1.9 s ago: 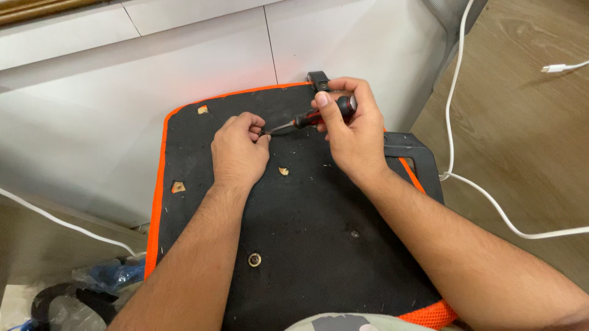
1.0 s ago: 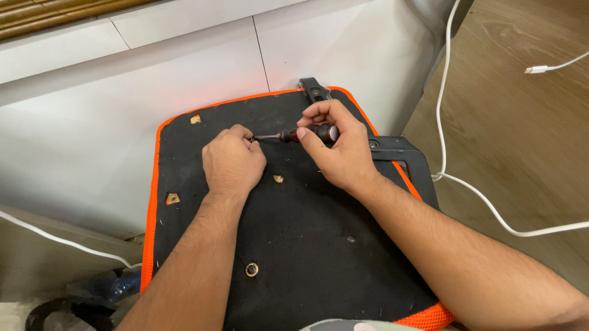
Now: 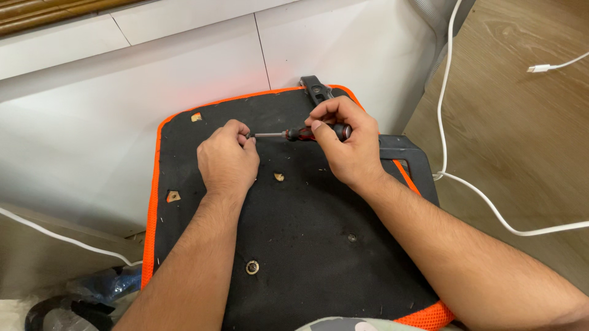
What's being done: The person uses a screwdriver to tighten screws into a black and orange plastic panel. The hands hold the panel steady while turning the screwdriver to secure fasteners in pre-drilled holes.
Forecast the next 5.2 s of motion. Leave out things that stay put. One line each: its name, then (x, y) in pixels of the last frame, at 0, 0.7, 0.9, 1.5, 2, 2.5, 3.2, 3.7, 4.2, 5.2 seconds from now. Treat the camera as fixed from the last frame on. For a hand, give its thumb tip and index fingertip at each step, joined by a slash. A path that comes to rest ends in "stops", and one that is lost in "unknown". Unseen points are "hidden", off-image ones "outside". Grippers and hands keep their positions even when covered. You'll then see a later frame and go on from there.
black and red screwdriver: (302, 134) (301, 132) (299, 133) (297, 121) (297, 122) (297, 119) (295, 126) (292, 127) (298, 118) (287, 126)
small dark screw: (250, 135) (251, 134) (250, 135) (249, 135) (248, 137) (244, 132) (242, 134) (240, 137) (214, 134) (232, 141)
left hand: (250, 139)/(247, 138) (251, 141)/(249, 138) (252, 142)/(250, 139) (250, 141)/(247, 138) (249, 141)/(247, 138) (246, 136)/(243, 135) (245, 140)/(243, 133) (242, 142)/(239, 138) (217, 139)/(213, 132) (234, 146)/(236, 135)
right hand: (316, 123)/(315, 117) (315, 121)/(315, 117) (310, 122)/(312, 119) (309, 118)/(316, 107) (310, 113)/(316, 102) (311, 111)/(317, 100) (313, 127)/(311, 109) (304, 122)/(308, 110) (313, 112)/(319, 102) (303, 120)/(307, 108)

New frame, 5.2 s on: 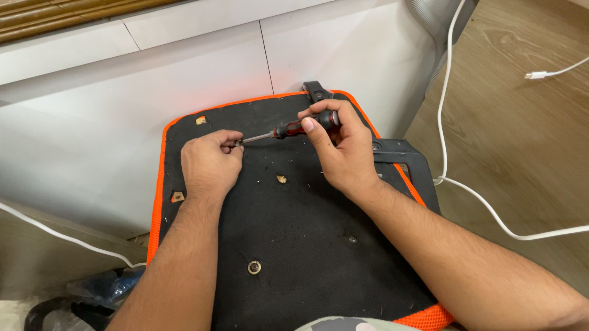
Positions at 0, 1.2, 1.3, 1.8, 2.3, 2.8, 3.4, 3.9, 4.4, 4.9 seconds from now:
black and red screwdriver: (292, 129) (293, 130) (293, 129) (292, 131) (290, 136) (289, 138) stops
right hand: (307, 122)/(311, 111) (308, 125)/(316, 103) (306, 131)/(315, 103) (303, 127)/(312, 109) (297, 130)/(311, 120) (293, 136)/(307, 127) (288, 143)/(302, 137) (289, 143)/(302, 138) (296, 144)/(308, 136) (294, 136)/(307, 137)

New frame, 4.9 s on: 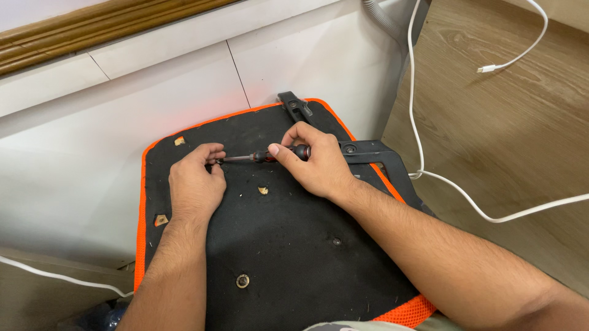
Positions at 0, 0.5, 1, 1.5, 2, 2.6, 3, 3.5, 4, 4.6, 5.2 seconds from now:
black and red screwdriver: (266, 155) (267, 153) (269, 152) (269, 147) (268, 152) (271, 163) (271, 163) (272, 163) (271, 163) (254, 161) (253, 159)
small dark screw: (218, 162) (218, 161) (220, 161) (220, 160) (221, 161) (222, 159) (224, 161) (223, 160) (224, 162) (197, 147) (200, 141)
left hand: (217, 167)/(221, 149) (216, 168)/(220, 148) (217, 168)/(221, 149) (217, 167)/(222, 149) (219, 167)/(222, 147) (213, 162)/(218, 147) (210, 154)/(210, 139) (217, 161)/(215, 147) (207, 149)/(203, 145) (182, 139)/(184, 138) (191, 136)/(192, 134)
right hand: (272, 150)/(285, 150) (274, 150)/(292, 150) (275, 156)/(291, 145) (278, 142)/(294, 136) (277, 142)/(278, 142) (277, 175)/(282, 158) (278, 173)/(285, 162) (277, 173)/(284, 161) (277, 170)/(284, 164) (269, 164)/(268, 158) (269, 160)/(267, 159)

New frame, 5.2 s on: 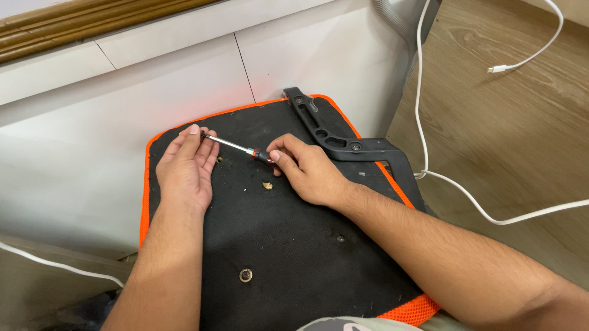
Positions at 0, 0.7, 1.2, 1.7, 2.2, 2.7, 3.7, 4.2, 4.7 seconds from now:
left hand: (194, 129)/(196, 128) (200, 127)/(212, 130) stops
right hand: (273, 155)/(270, 154) (268, 169)/(273, 157) (268, 175)/(279, 158) (268, 161)/(274, 161) (267, 170)/(281, 158) (266, 170)/(280, 157) (270, 160)/(277, 165) (265, 163)/(276, 162) (267, 168)/(282, 159)

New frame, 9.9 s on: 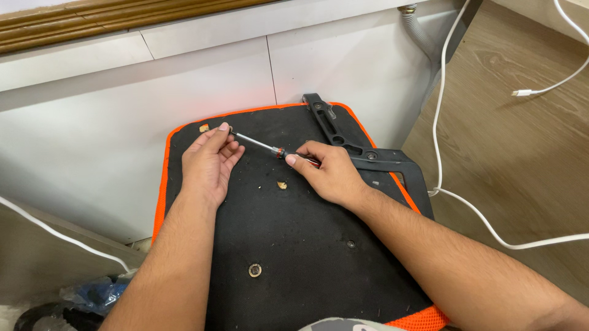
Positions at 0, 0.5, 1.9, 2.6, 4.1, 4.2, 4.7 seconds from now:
black and red screwdriver: (280, 153) (281, 151) (281, 152) (281, 152) (299, 135) (298, 136) (292, 137)
small dark screw: (232, 131) (233, 132) (233, 132) (233, 132) (257, 108) (256, 109) (246, 118)
left hand: (225, 125)/(228, 129) (225, 126)/(227, 129) (225, 127)/(228, 130) (226, 127)/(228, 131) (232, 142)/(227, 136) (228, 138)/(226, 123) (237, 155)/(236, 148)
right hand: (289, 162)/(297, 163) (289, 163)/(296, 162) (290, 159)/(298, 163) (288, 163)/(299, 160) (307, 142)/(311, 146) (305, 142)/(310, 145) (302, 149)/(312, 139)

